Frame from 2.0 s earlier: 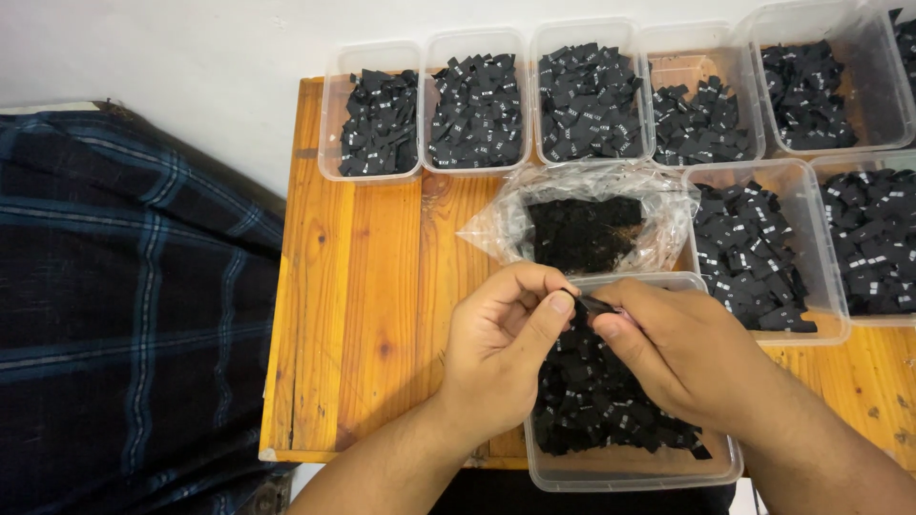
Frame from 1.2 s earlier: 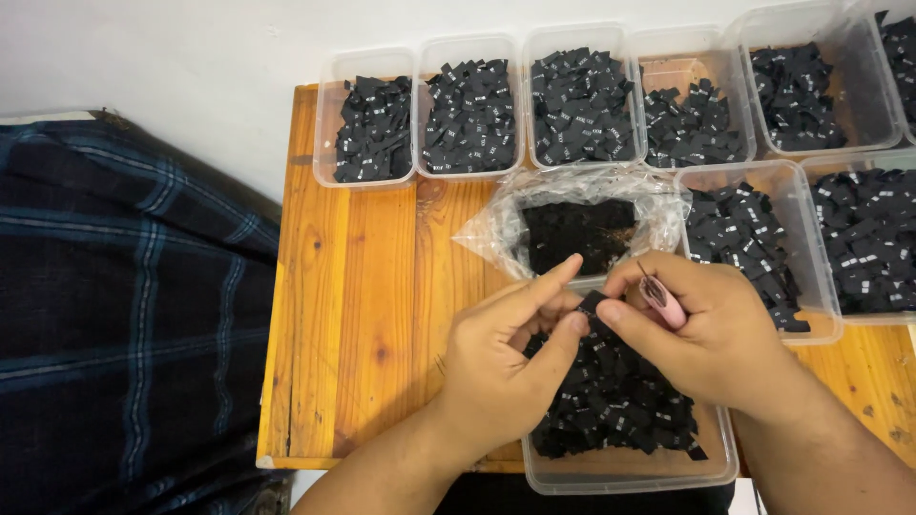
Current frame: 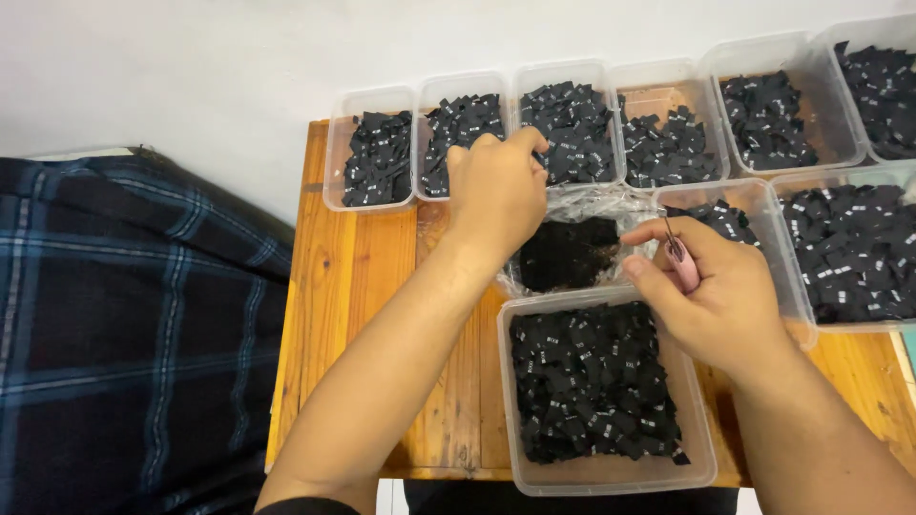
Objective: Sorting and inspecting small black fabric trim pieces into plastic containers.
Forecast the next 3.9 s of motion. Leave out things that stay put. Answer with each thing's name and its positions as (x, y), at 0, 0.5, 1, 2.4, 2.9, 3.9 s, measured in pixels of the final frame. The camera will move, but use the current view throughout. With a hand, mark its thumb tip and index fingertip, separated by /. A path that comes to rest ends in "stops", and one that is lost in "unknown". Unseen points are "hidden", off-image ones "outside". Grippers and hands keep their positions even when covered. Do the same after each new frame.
pink thread snips: (680, 262) (685, 248) (665, 263) (644, 329) (671, 309) (675, 292)
left hand: (531, 174)/(544, 154) (555, 283)/(567, 280) (520, 366)/(528, 369) (566, 369)/(559, 376) (601, 347)/(592, 345) (588, 310)/(587, 312)
right hand: (634, 260)/(630, 248) (649, 238)/(636, 233) (627, 258)/(619, 251) (598, 360)/(585, 331) (610, 320)/(615, 315) (618, 293)/(619, 295)

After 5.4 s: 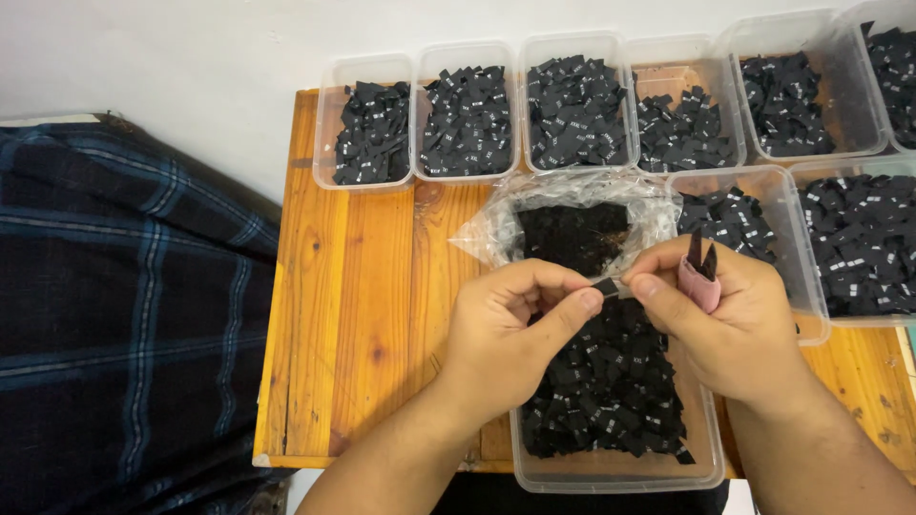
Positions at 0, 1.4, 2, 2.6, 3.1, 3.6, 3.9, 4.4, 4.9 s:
pink thread snips: (700, 279) (640, 293) (628, 316) (627, 319) (639, 307) (631, 313) (630, 318) (629, 316) (673, 298)
small black fabric label: (607, 288) (588, 286) (587, 301) (590, 307) (585, 295) (595, 309) (594, 314) (592, 312) (598, 299)
left hand: (597, 297)/(594, 293) (579, 290)/(585, 279) (582, 297)/(585, 295) (583, 300)/(587, 300) (578, 296)/(580, 299) (586, 308)/(592, 310) (591, 315)/(594, 319) (589, 312)/(593, 317) (589, 305)/(588, 293)
right hand: (638, 280)/(633, 282) (640, 305)/(605, 278) (608, 328)/(594, 291) (608, 326)/(591, 308) (621, 314)/(607, 301) (612, 322)/(601, 316) (613, 328)/(596, 316) (611, 323)/(595, 317) (627, 310)/(623, 285)

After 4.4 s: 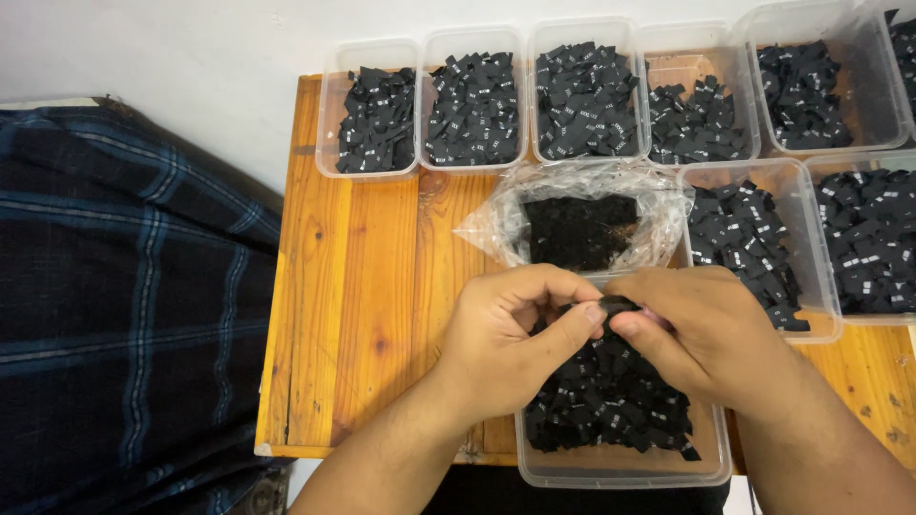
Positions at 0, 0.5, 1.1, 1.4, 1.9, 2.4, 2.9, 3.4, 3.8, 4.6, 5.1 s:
pink thread snips: (640, 310) (685, 293) (699, 314) (707, 307) (693, 298) (690, 299) (680, 296) (674, 299) (684, 300) stops
small black fabric label: (603, 306) (609, 293) (615, 321) (621, 308) (598, 290) (596, 286) (594, 287) (601, 291) (602, 295) (611, 300) (613, 295)
left hand: (599, 306)/(603, 312) (599, 299)/(599, 287) (596, 325)/(626, 336) (599, 311)/(612, 294) (592, 296)/(586, 292) (590, 291)/(581, 292) (590, 292)/(584, 274) (606, 307)/(596, 275) (593, 299)/(580, 258) (611, 311)/(608, 278) (601, 305)/(601, 287)
right hand: (621, 318)/(604, 311) (636, 305)/(633, 279) (635, 331)/(638, 326) (644, 319)/(647, 314) (635, 310)/(632, 304) (626, 308)/(626, 303) (625, 297)/(619, 285) (616, 306)/(620, 305) (624, 303)/(621, 292) (624, 303)/(626, 301) (632, 295)/(628, 291)

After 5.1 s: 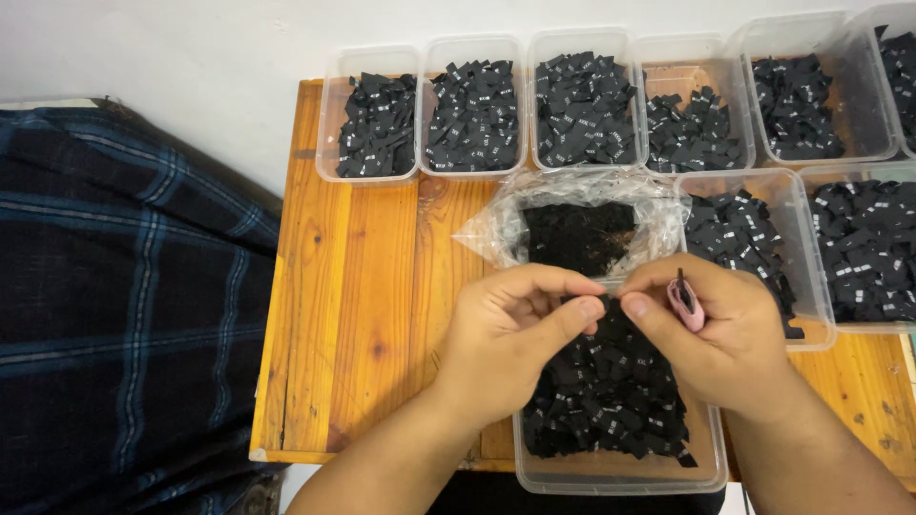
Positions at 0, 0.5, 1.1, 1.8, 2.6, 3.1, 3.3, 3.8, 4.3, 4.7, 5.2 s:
pink thread snips: (686, 302) (633, 325) (633, 326) (631, 326) (675, 292) (688, 305) (687, 307) (699, 293) (695, 297) (691, 301) (702, 289)
small black fabric label: (611, 300) (598, 321) (605, 328) (606, 329) (591, 282) (611, 287) (623, 294) (632, 288) (459, 168) hidden hidden
left hand: (599, 309)/(599, 292) (587, 318)/(592, 310) (593, 323)/(595, 318) (599, 329)/(594, 326) (587, 305)/(586, 274) (603, 311)/(602, 289) (610, 314)/(612, 295) (604, 311)/(608, 287) (463, 183)/(455, 166) (449, 170)/(449, 156) (547, 261)/(554, 260)
right hand: (630, 300)/(626, 297) (637, 342)/(605, 320) (626, 342)/(603, 324) (622, 341)/(603, 324) (664, 305)/(637, 286) (629, 302)/(633, 289) (627, 302)/(635, 296) (644, 288)/(647, 291) (642, 295)/(652, 238) (636, 297)/(647, 245) (658, 273)/(653, 242)

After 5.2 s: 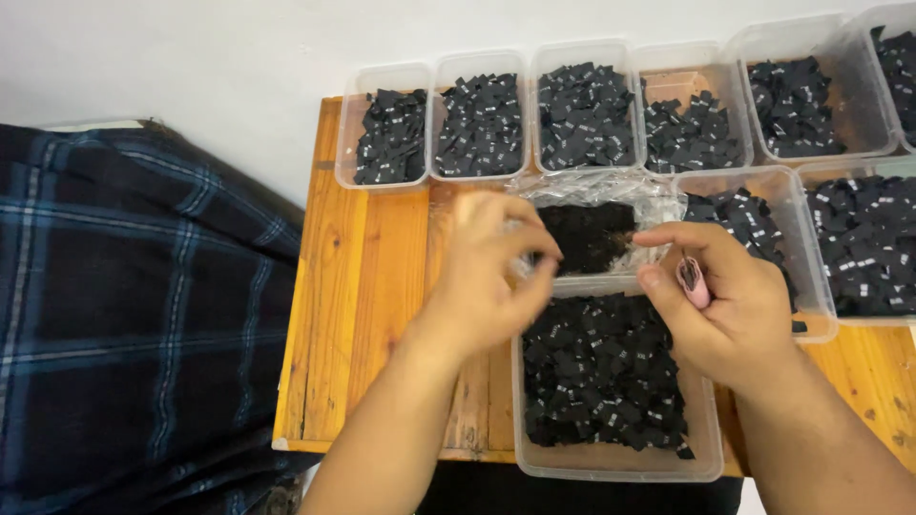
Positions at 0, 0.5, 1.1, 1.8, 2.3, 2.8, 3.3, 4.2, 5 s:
pink thread snips: (693, 280) (679, 280) (679, 283) (676, 299) (680, 290) (679, 290) (678, 286) (680, 281) (672, 306)
left hand: (544, 256)/(550, 255) (532, 332)/(539, 326) (571, 321)/(562, 321) (580, 294)/(570, 306) (592, 300)/(593, 284) (598, 293)/(602, 278) (599, 295)/(605, 278) (584, 290)/(592, 247) (600, 302)/(595, 299)
right hand: (651, 266)/(645, 237) (633, 272)/(631, 248) (625, 280)/(627, 262) (612, 308)/(619, 286) (621, 303)/(629, 302) (620, 300)/(625, 297) (625, 299)/(624, 288) (634, 280)/(635, 292) (622, 303)/(621, 297)

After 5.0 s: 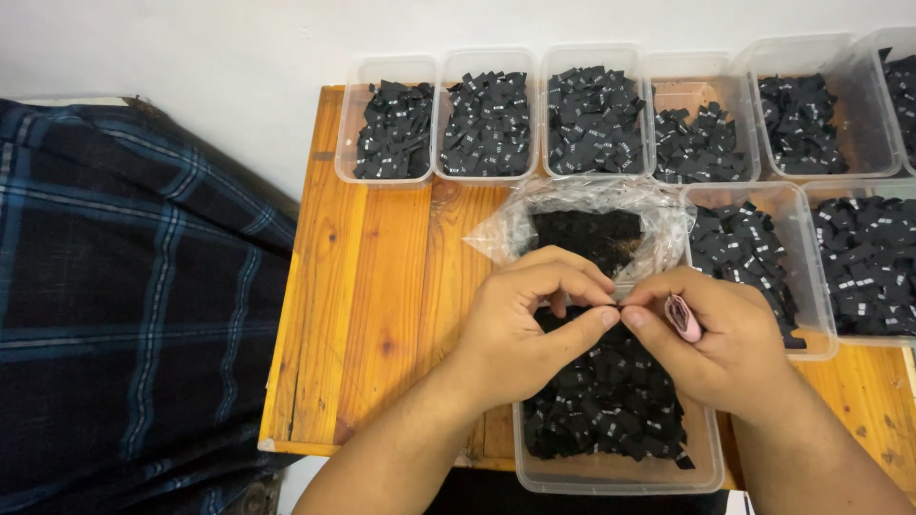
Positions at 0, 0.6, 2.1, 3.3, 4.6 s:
pink thread snips: (683, 318) (681, 319) (651, 304) (650, 308) (643, 313)
left hand: (615, 312)/(611, 309) (609, 316)/(605, 312) (599, 303)/(610, 293) (608, 313)/(614, 300) (609, 319)/(612, 308)
right hand: (632, 312)/(630, 307) (625, 316)/(629, 309) (634, 317)/(612, 273) (628, 320)/(614, 286) (633, 326)/(617, 307)

